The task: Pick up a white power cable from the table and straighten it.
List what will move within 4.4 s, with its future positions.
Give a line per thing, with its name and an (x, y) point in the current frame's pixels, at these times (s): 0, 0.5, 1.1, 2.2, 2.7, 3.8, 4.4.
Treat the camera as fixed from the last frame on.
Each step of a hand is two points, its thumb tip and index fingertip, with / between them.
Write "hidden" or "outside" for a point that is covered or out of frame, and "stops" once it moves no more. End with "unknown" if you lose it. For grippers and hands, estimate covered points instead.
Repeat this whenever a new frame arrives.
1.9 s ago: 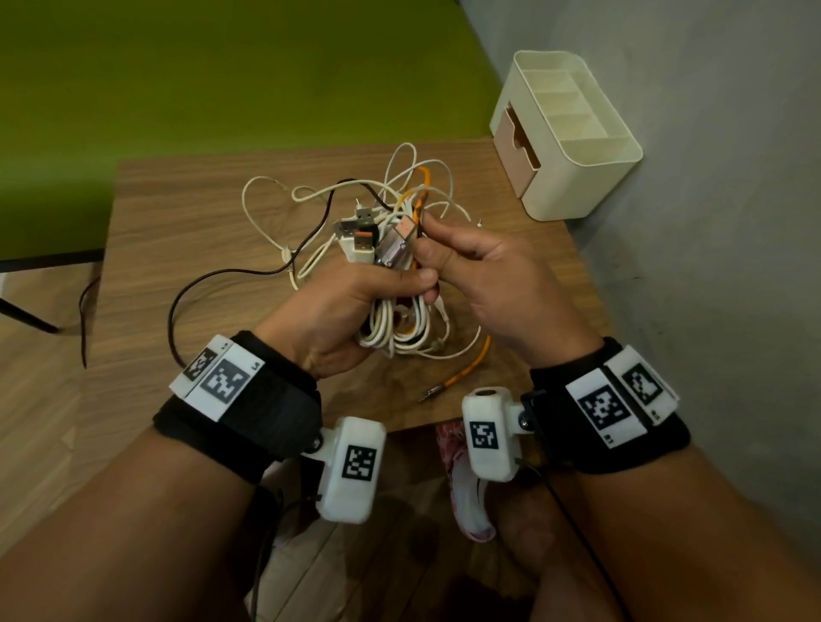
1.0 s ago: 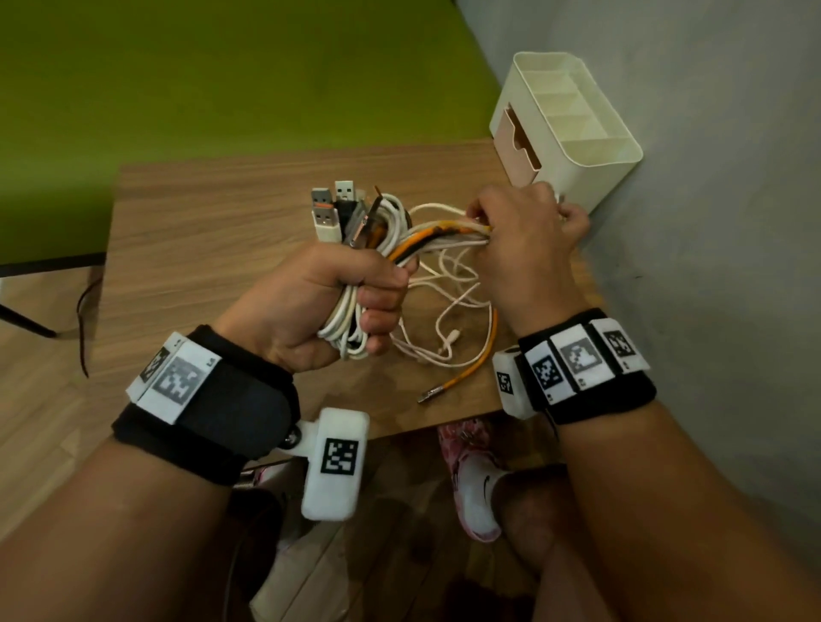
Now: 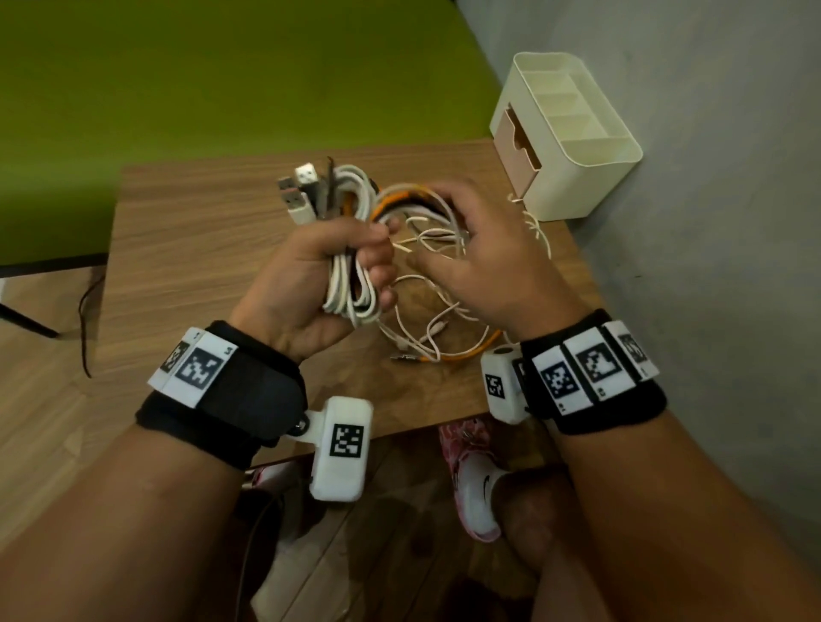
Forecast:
bundle of white, orange and black cables: (353, 237) (326, 229) (362, 250) (364, 239) (377, 239) (362, 225) (384, 229)
left hand: (389, 236)/(402, 228) (349, 199)/(361, 190) (407, 255)/(398, 261) (396, 238)/(393, 241) (404, 234)/(412, 205) (380, 203)/(384, 202) (432, 221)/(421, 196)
right hand: (407, 251)/(417, 203) (350, 323)/(351, 319) (489, 204)/(484, 209) (431, 202)/(415, 182) (422, 204)/(416, 166) (425, 217)/(416, 170) (409, 231)/(385, 223)

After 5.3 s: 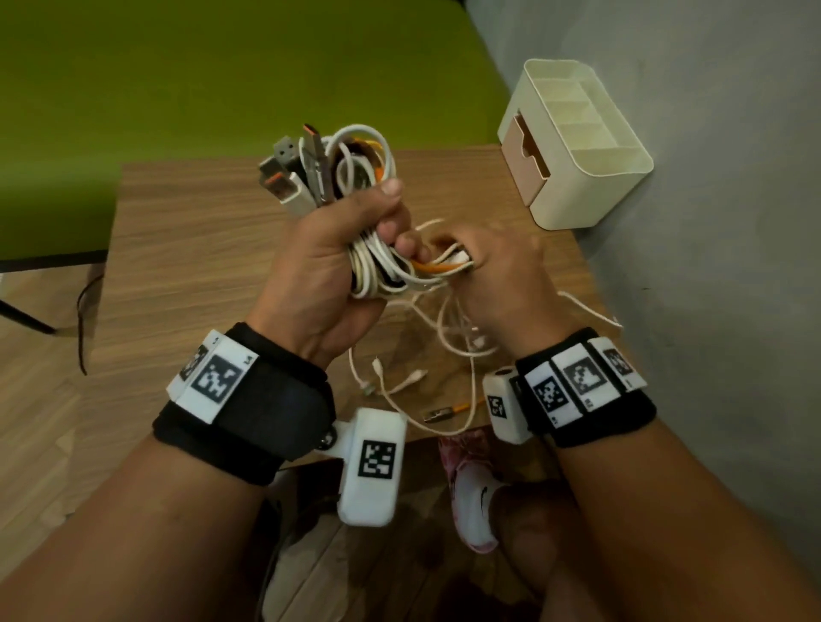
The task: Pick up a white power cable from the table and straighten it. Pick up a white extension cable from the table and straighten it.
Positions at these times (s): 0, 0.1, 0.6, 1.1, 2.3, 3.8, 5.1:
bundle of white, orange and black cables: (359, 212) (353, 205) (356, 218) (455, 221) (456, 244) (412, 229) (462, 269)
left hand: (395, 192)/(382, 209) (396, 192)/(381, 207) (394, 215)/(386, 214) (502, 219)/(503, 229) (491, 235)/(487, 245) (453, 223)/(428, 230) (485, 284)/(490, 260)
right hand: (429, 249)/(428, 245) (463, 238)/(465, 241) (423, 250)/(440, 260) (521, 202)/(514, 197) (462, 302)/(464, 279) (456, 280)/(477, 287) (485, 231)/(488, 222)

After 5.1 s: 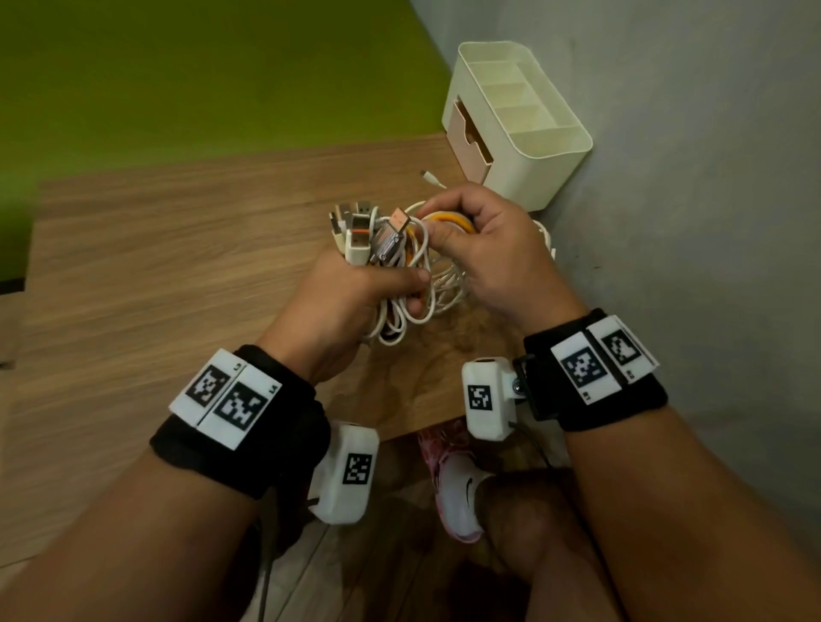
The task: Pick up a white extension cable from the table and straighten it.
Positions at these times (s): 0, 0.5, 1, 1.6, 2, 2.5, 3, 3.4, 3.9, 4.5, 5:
bundle of white, orange and black cables: (398, 265) (387, 268) (382, 273) (388, 269) (373, 274) (343, 276) (333, 259) (255, 209) (344, 248) (364, 276) (364, 265)
left hand: (422, 279)/(426, 253) (418, 288)/(432, 253) (418, 289)/(428, 257) (425, 282)/(435, 249) (417, 304)/(422, 280) (378, 299)/(370, 299) (382, 296)/(364, 276) (297, 191)/(297, 208) (384, 268)/(376, 269) (397, 316)/(411, 294) (398, 291)/(402, 272)
right hand: (418, 224)/(419, 214) (415, 231)/(416, 216) (409, 232)/(411, 222) (407, 231)/(415, 215) (419, 261)/(434, 223) (426, 293)/(428, 196) (407, 256)/(414, 251) (388, 240)/(405, 208) (380, 244)/(403, 137) (409, 248)/(405, 220) (418, 252)/(375, 203)

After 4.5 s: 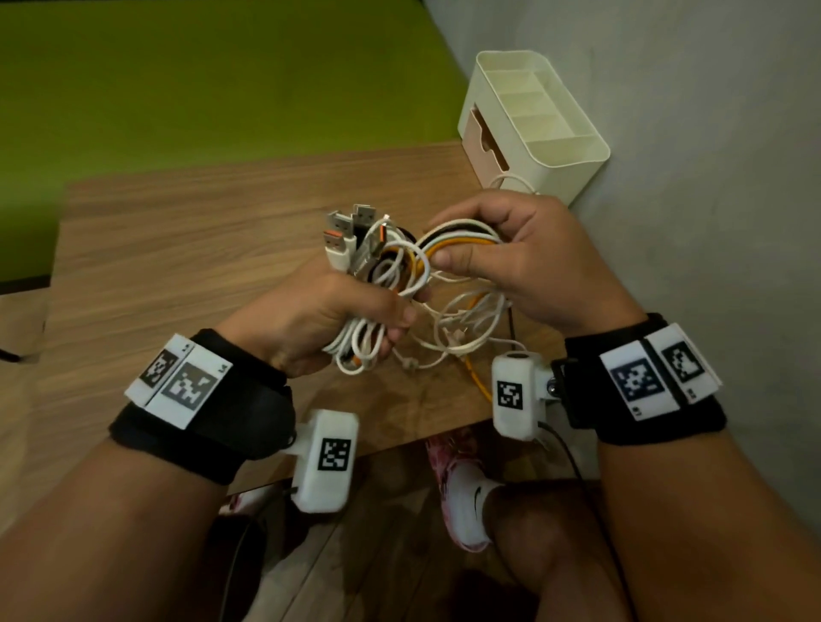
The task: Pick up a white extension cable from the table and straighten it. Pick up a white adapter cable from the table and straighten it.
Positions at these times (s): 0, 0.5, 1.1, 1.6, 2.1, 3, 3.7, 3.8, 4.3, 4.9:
bundle of white, orange and black cables: (381, 282) (381, 271) (328, 233) (379, 247) (403, 250) (318, 207) (304, 208) (320, 214) (333, 227) (339, 226)
left hand: (413, 322)/(427, 301) (414, 298)/(419, 279) (383, 234)/(388, 219) (411, 256)/(417, 233) (430, 264)/(435, 229) (359, 201)/(357, 204) (343, 206)/(334, 208) (359, 221)/(359, 217) (376, 234)/(374, 224) (380, 234)/(381, 220)
right hand: (426, 255)/(423, 228) (434, 259)/(394, 210) (427, 214)/(406, 208) (426, 207)/(406, 245) (417, 197)/(409, 175) (411, 288)/(416, 281) (450, 237)/(436, 217) (447, 225)/(433, 203) (403, 293)/(383, 266) (394, 295)/(413, 282)

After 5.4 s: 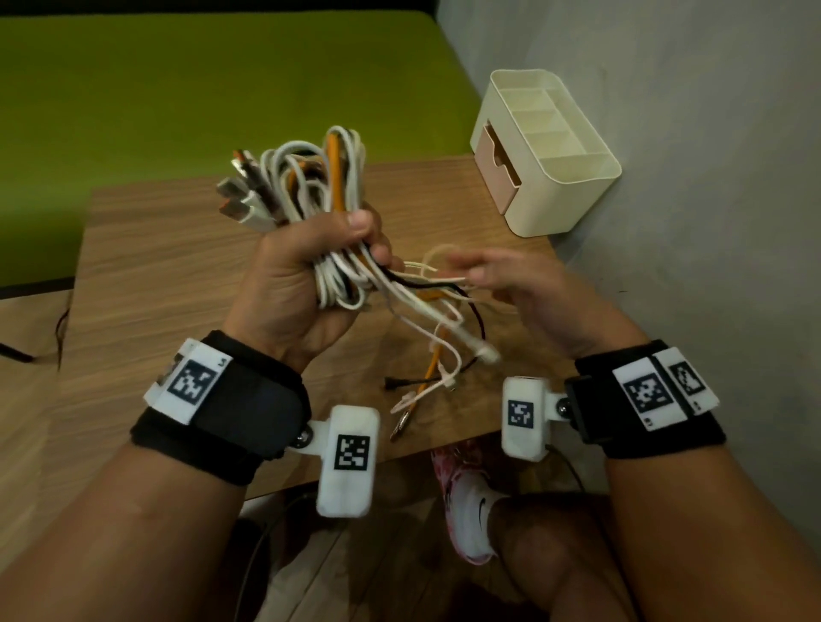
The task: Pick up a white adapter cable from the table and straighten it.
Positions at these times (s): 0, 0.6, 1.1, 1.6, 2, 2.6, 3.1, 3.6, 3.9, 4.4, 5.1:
bundle of white, orange and black cables: (323, 218) (317, 218) (371, 227) (331, 208) (373, 236) (410, 255) (412, 270) (394, 278) (392, 268) (394, 273) (396, 304)
left hand: (386, 236)/(378, 215) (360, 222)/(347, 216) (418, 238)/(404, 235) (376, 212)/(358, 198) (414, 235)/(413, 241) (440, 252)/(449, 259) (450, 284)/(464, 260) (427, 295)/(439, 264) (429, 277)/(431, 254) (431, 283)/(428, 260) (422, 350)/(463, 291)
right hand: (453, 276)/(435, 255) (456, 260)/(466, 213) (394, 300)/(400, 278) (446, 238)/(412, 292) (434, 250)/(417, 256) (454, 230)/(479, 170) (419, 209)/(404, 209) (403, 225)/(386, 223) (415, 226)/(446, 229) (502, 176)/(435, 192) (424, 317)/(409, 247)

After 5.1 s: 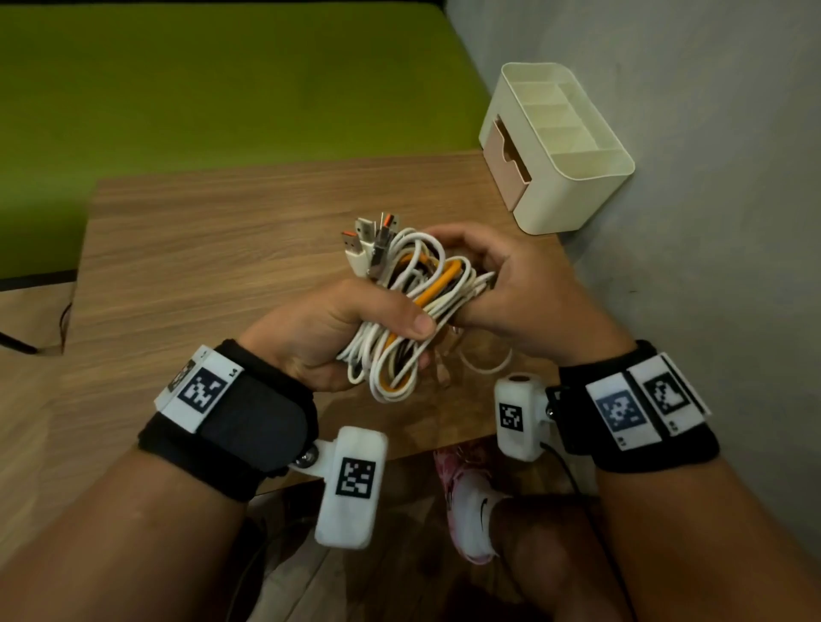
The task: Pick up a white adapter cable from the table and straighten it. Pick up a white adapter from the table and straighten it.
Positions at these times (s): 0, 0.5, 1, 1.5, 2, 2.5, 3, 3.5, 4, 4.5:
bundle of white, orange and black cables: (404, 301) (370, 260) (429, 282) (442, 287) (442, 299) (436, 301) (413, 262) (413, 273) (406, 265) (358, 230)
left hand: (431, 350)/(474, 289) (404, 287)/(405, 261) (455, 303)/(457, 260) (476, 315)/(481, 280) (488, 320)/(490, 271) (475, 325)/(485, 277) (442, 274)/(443, 233) (440, 288)/(454, 245) (435, 271)/(439, 250) (388, 225)/(381, 231)
right hand: (432, 315)/(418, 243) (447, 256)/(440, 241) (466, 200)/(442, 216) (479, 206)/(443, 211) (489, 195)/(444, 202) (481, 193)/(506, 147) (468, 228)/(469, 194) (426, 260)/(436, 258) (417, 262)/(440, 290) (394, 320)/(396, 274)

